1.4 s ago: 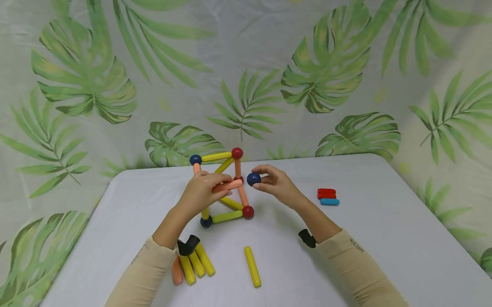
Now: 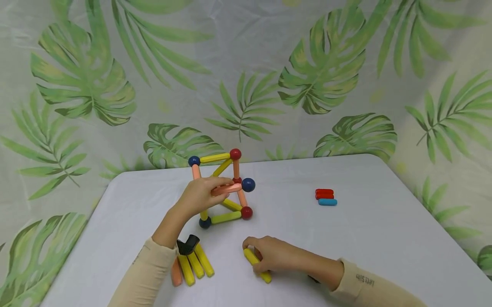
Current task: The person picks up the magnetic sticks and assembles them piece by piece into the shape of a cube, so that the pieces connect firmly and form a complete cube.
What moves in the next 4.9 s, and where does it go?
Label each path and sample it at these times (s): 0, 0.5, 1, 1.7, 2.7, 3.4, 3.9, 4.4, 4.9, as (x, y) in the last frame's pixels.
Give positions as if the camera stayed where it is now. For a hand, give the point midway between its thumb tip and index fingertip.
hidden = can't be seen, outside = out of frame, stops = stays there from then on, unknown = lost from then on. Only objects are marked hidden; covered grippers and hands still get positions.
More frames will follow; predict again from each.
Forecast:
magnetic stick cube frame: (221, 188) (221, 188) (221, 188) (221, 189) (252, 192) stops
dark blue magnetic ball: (248, 184) (248, 183) (246, 185) (246, 183) (280, 193) stops
long pink magnetic stick: (227, 189) (226, 189) (225, 190) (222, 189) (254, 193) stops
long yellow magnetic stick: (257, 265) (252, 202) (246, 201) (246, 200) (276, 209) stops
long pink magnetic stick: (176, 272) (176, 272) (176, 272) (176, 272) hidden (174, 266) (191, 272) (196, 273) (196, 267)
short blue magnetic stick: (327, 202) (327, 202) (327, 202) (327, 202) (327, 202) (327, 202) (325, 207) (283, 225) (265, 220)
left hand: (234, 188) (234, 188) (232, 189) (199, 173) (232, 174) (183, 245) (198, 257) (205, 257) (205, 252)
right hand: (252, 256) (254, 200) (247, 195) (247, 206) (278, 217) (326, 203) (327, 208) (288, 225) (268, 221)

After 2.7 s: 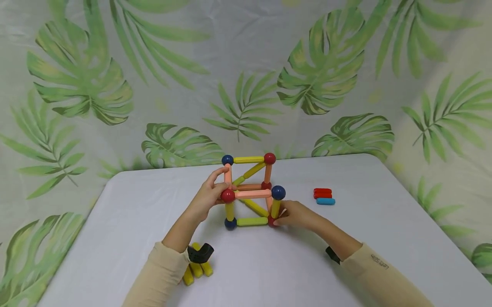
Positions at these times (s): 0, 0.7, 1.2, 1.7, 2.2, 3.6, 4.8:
long pink magnetic stick: hidden (173, 267) (190, 272) (195, 273) (196, 268) (218, 235) (239, 215)
short blue magnetic stick: (326, 201) (325, 202) (324, 207) (282, 225) (264, 220) stops
left hand: (231, 175) (181, 245) (197, 257) (204, 257) (204, 252) (229, 233) (243, 209)
right hand: (277, 217) (324, 203) (325, 208) (286, 225) (267, 221) (270, 215) (271, 215)

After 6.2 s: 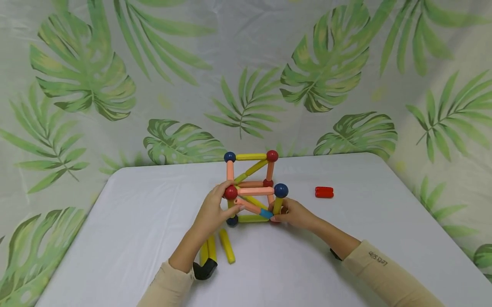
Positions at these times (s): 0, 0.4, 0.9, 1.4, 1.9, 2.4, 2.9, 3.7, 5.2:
dark blue magnetic ball: (281, 191) (280, 190) (279, 190) (278, 189) (279, 190) (271, 193) (264, 194) (236, 190) (231, 189)
long pink magnetic stick: (256, 191) (254, 191) (254, 191) (254, 191) (254, 190) (249, 182) (248, 183) (234, 169) (233, 168)
long yellow magnetic stick: (278, 206) (277, 206) (277, 206) (277, 205) (277, 206) (269, 209) (263, 211) (238, 206) (236, 205)
long pink magnetic stick: (248, 206) (248, 205) (249, 205) (248, 204) (248, 203) (243, 193) (242, 195) hidden hidden
short blue magnetic stick: (266, 214) (266, 213) (266, 213) (264, 212) (265, 213) (258, 209) (252, 210) hidden (241, 204)
long yellow magnetic stick: (228, 246) (228, 246) (228, 246) (228, 246) (228, 246) (228, 246) (228, 246) (228, 246) (257, 197)
left hand: (243, 193) (243, 193) (243, 193) (242, 194) (235, 200) (234, 188) (254, 186) (242, 191) (237, 188)
right hand: (272, 213) (273, 213) (274, 213) (271, 213) (275, 214) (272, 219) (290, 193) (282, 206) (269, 199)

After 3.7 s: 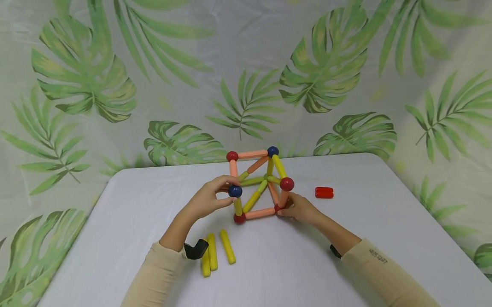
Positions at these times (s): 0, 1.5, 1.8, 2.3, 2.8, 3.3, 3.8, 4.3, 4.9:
long yellow magnetic stick: (228, 246) (256, 197) (258, 186) stops
long yellow magnetic stick: (205, 262) (205, 262) (205, 262) (205, 262) (205, 262) (208, 258) (207, 258) (205, 254) (207, 251)
short red magnetic stick: (324, 195) (324, 195) (324, 195) (324, 195) (324, 195) (324, 195) (321, 196) (285, 217) (270, 208)
left hand: (242, 192) (237, 189) (242, 191) (251, 188) (234, 188) (216, 245) (217, 245) (216, 240) (217, 238)
right hand: (282, 207) (269, 200) (271, 188) (272, 186) (298, 179) (326, 195) (323, 198) (287, 217) (272, 210)

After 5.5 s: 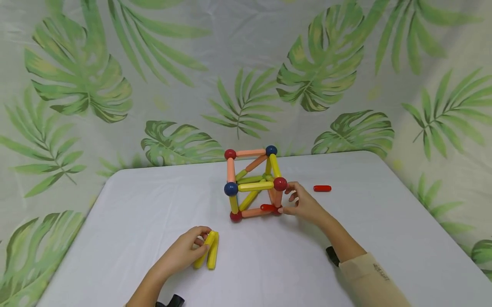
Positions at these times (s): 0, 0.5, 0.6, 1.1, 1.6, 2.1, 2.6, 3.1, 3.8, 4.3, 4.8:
long yellow magnetic stick: (204, 250) (227, 222) (235, 214) (248, 207) (256, 207) (251, 206) (250, 202) (251, 200) (249, 204) stops
left hand: (215, 237) (237, 217) (242, 213) (248, 208) (256, 206) (252, 203) (242, 190) (244, 188) (242, 191) (221, 214) (222, 243)
right hand: (283, 199) (277, 208) (276, 208) (276, 207) (277, 208) (277, 208) (276, 208) (275, 208) (273, 214) (306, 192) (322, 190)

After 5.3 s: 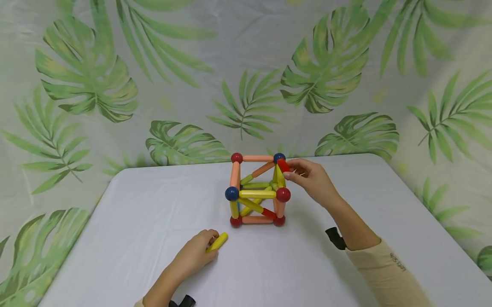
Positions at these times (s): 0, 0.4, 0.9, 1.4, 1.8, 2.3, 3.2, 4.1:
long yellow magnetic stick: (218, 243) (213, 242) (224, 177) (255, 166) (256, 168) (247, 151) (251, 161) (253, 165)
short red magnetic stick: (284, 167) (271, 179) stops
left hand: (222, 243) (218, 238) (232, 178) (255, 175) (253, 173) (247, 145) (245, 150) (245, 157)
right hand: (287, 171) (275, 182) stops

